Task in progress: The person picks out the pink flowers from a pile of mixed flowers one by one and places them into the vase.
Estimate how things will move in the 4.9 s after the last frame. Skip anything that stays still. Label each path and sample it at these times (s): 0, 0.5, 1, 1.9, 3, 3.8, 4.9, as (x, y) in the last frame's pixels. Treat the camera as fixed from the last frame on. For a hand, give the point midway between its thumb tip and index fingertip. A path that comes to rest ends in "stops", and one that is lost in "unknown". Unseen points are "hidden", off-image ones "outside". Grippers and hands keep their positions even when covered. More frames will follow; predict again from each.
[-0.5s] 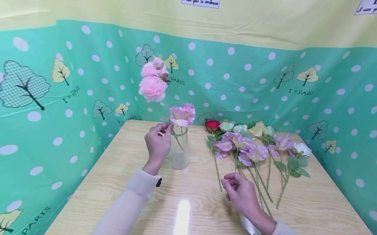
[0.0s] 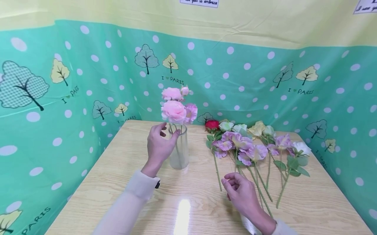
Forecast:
left hand: (170, 127) (169, 130) (171, 140) (184, 159) (197, 169) (199, 173) (200, 173)
right hand: (221, 182) (223, 181) (230, 177) (250, 170) (270, 166) (284, 176) (285, 178)

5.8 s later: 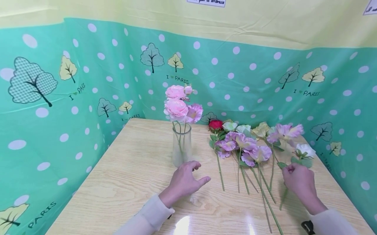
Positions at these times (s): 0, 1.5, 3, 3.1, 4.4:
pink-purple iris flower: (286, 135) (268, 127) (239, 130) (238, 130) (222, 132)
left hand: (203, 173) (205, 173) (208, 173) (208, 173) (216, 170)
right hand: (286, 172) (266, 172) (241, 177) (240, 178) (228, 183)

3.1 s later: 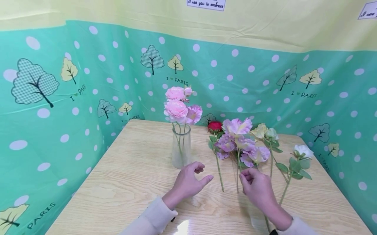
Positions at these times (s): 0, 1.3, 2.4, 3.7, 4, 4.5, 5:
pink-purple iris flower: (237, 131) (221, 133) (213, 139) (215, 135) (208, 130) (191, 119) (175, 114)
left hand: (207, 173) (215, 171) (217, 162) (215, 155) (210, 148) (197, 137) (183, 128)
right hand: (239, 178) (227, 183) (223, 191) (226, 183) (228, 181) stops

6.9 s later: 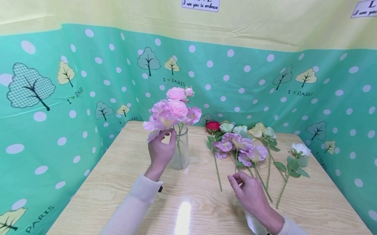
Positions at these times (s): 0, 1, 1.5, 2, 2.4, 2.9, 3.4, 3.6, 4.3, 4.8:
pink-purple iris flower: (255, 155) (255, 155) (255, 155) (255, 155) (255, 155) (255, 155) (257, 154) (257, 154) (258, 149) (268, 138)
left hand: (172, 133) (177, 147) (189, 156) (199, 166) (199, 168) stops
right hand: (228, 180) (233, 176) (240, 173) (245, 174) (249, 177) (257, 183) (260, 190) (261, 192) (263, 185) (265, 174)

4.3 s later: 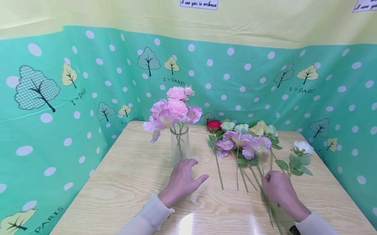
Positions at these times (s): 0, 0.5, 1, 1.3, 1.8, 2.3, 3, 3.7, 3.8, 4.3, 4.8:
pink-purple iris flower: (259, 147) (269, 136) (263, 131) (258, 131) (248, 132) (239, 132) (228, 133) (221, 134) (219, 134) (212, 136) (210, 137)
left hand: (201, 170) (201, 170) (202, 170) (202, 170) (202, 170) (204, 171) (207, 169) (211, 168) (211, 168) (214, 167) (216, 165)
right hand: (265, 183) (266, 173) (260, 170) (255, 171) (247, 173) (239, 174) (228, 174) (223, 177) (221, 178) (218, 180) (216, 182)

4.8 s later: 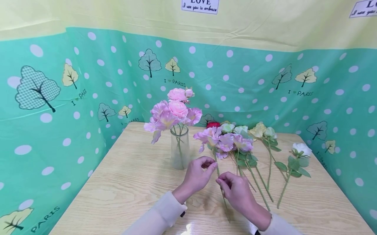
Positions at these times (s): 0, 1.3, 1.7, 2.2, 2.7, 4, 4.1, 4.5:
pink-purple iris flower: (210, 138) (218, 134) (224, 127) (227, 119) (224, 104) (207, 93) (204, 97) (195, 108)
left hand: (215, 165) (214, 157) (214, 148) (212, 137) (206, 125) (191, 113) (190, 116) (185, 124)
right hand: (216, 183) (219, 179) (222, 178) unknown

